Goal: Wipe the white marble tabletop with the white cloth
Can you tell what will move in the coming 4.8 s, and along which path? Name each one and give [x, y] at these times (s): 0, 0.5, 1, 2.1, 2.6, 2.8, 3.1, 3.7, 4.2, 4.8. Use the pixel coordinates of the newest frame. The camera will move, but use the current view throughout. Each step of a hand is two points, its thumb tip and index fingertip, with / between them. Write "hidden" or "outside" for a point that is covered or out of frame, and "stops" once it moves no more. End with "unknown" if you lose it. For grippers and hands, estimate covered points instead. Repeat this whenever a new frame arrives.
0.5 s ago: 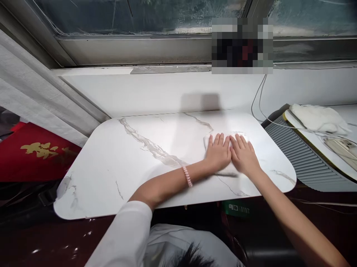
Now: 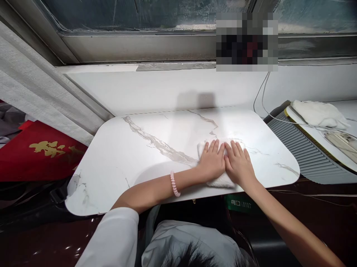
folded white cloth: [220, 164] [204, 122] [202, 140] [177, 125] [174, 162] [169, 181] [158, 166] [140, 125] [121, 154] [125, 172]
left hand: [224, 155]/[223, 144] [204, 115]/[205, 111] [203, 132]/[202, 124] [174, 117]/[177, 112] [172, 153]/[175, 142] [166, 174]/[169, 159] [157, 159]/[156, 147] [136, 120]/[138, 113] [115, 149]/[119, 139] [119, 168]/[123, 154]
right hand: [226, 154]/[225, 143] [208, 115]/[208, 108] [205, 133]/[205, 123] [179, 119]/[179, 111] [175, 156]/[177, 142] [169, 177]/[170, 159] [160, 162]/[158, 147] [140, 121]/[140, 117] [115, 155]/[119, 141] [118, 176]/[121, 157]

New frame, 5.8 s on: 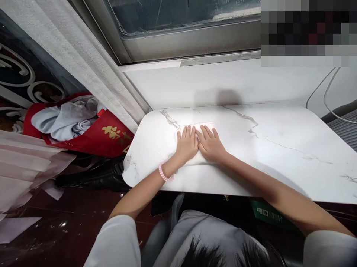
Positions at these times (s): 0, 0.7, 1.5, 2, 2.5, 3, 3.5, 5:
folded white cloth: [196, 144] [215, 138] [225, 137] [247, 179] [242, 124] [245, 122] [266, 172] [310, 172]
left hand: [195, 138]/[194, 128] [215, 129]/[214, 121] [225, 127]/[221, 118] [249, 175]/[246, 156] [245, 116]/[243, 109] [247, 116]/[245, 109] [274, 168]/[267, 150] [320, 174]/[311, 153]
right hand: [199, 142]/[196, 131] [220, 130]/[214, 124] [228, 126]/[224, 119] [254, 173]/[245, 157] [249, 115]/[243, 110] [251, 115]/[245, 109] [274, 164]/[267, 148] [320, 169]/[309, 151]

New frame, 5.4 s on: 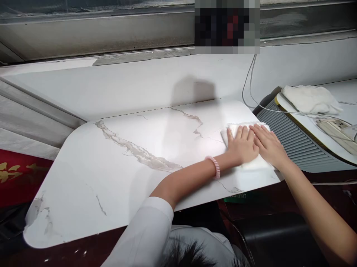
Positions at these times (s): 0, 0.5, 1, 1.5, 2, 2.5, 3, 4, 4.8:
folded white cloth: [250, 146] [224, 114] [221, 134] [216, 177] [187, 128] [179, 122] [173, 181] [148, 128] [112, 184]
left hand: [255, 143]/[251, 131] [226, 107]/[226, 101] [223, 131]/[222, 120] [219, 174]/[217, 155] [187, 122]/[188, 113] [177, 118]/[178, 110] [170, 176]/[173, 158] [144, 123]/[145, 114] [104, 180]/[108, 163]
right hand: [255, 137]/[249, 128] [228, 104]/[224, 99] [224, 126]/[220, 117] [219, 167]/[216, 150] [192, 117]/[189, 116] [181, 118]/[179, 110] [173, 181]/[172, 160] [147, 125]/[146, 115] [108, 184]/[109, 164]

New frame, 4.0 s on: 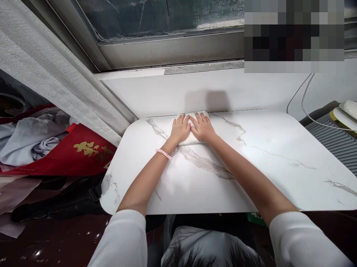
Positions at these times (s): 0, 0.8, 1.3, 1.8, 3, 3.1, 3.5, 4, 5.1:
folded white cloth: [191, 129] [162, 174] [160, 129] [146, 146] [184, 128] [186, 127] [197, 149] [222, 188] [237, 156]
left hand: [188, 124]/[188, 116] [158, 169]/[160, 155] [156, 123]/[158, 117] [142, 140]/[144, 131] [181, 121]/[180, 114] [183, 121]/[183, 113] [193, 142]/[192, 132] [218, 183]/[216, 163] [240, 148]/[236, 136]
right hand: [191, 127]/[190, 117] [161, 173]/[161, 156] [162, 123]/[164, 115] [143, 143]/[145, 131] [184, 123]/[184, 115] [187, 122]/[186, 114] [197, 144]/[196, 133] [223, 184]/[218, 163] [242, 149]/[237, 137]

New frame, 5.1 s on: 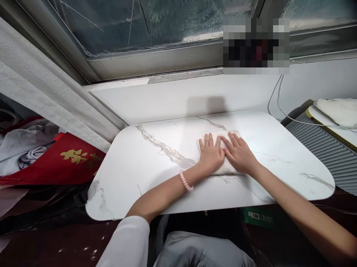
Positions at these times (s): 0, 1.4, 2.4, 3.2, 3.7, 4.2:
folded white cloth: [221, 155] [242, 125] [284, 157] [250, 124] [254, 179] [229, 155]
left hand: [222, 148]/[219, 136] [244, 121]/[241, 113] [288, 155]/[280, 139] [253, 121]/[250, 113] [259, 177]/[256, 158] [230, 148]/[229, 136]
right hand: [225, 148]/[221, 137] [245, 121]/[243, 114] [287, 150]/[280, 139] [254, 119]/[251, 112] [260, 173]/[257, 156] [234, 146]/[230, 135]

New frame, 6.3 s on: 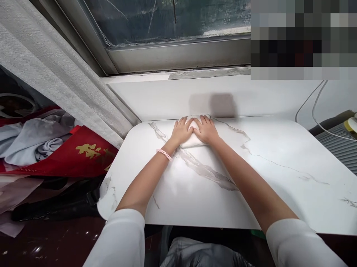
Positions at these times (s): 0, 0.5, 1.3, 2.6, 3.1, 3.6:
folded white cloth: [194, 132] [186, 174] [160, 141] [159, 195] [184, 133] [193, 152]
left hand: [192, 127]/[192, 119] [183, 171]/[186, 156] [155, 136]/[158, 128] [153, 190]/[156, 173] [179, 128]/[180, 121] [191, 147]/[190, 136]
right hand: [194, 128]/[194, 119] [187, 174]/[188, 157] [159, 138]/[160, 128] [158, 194]/[156, 174] [183, 128]/[182, 121] [195, 148]/[194, 136]

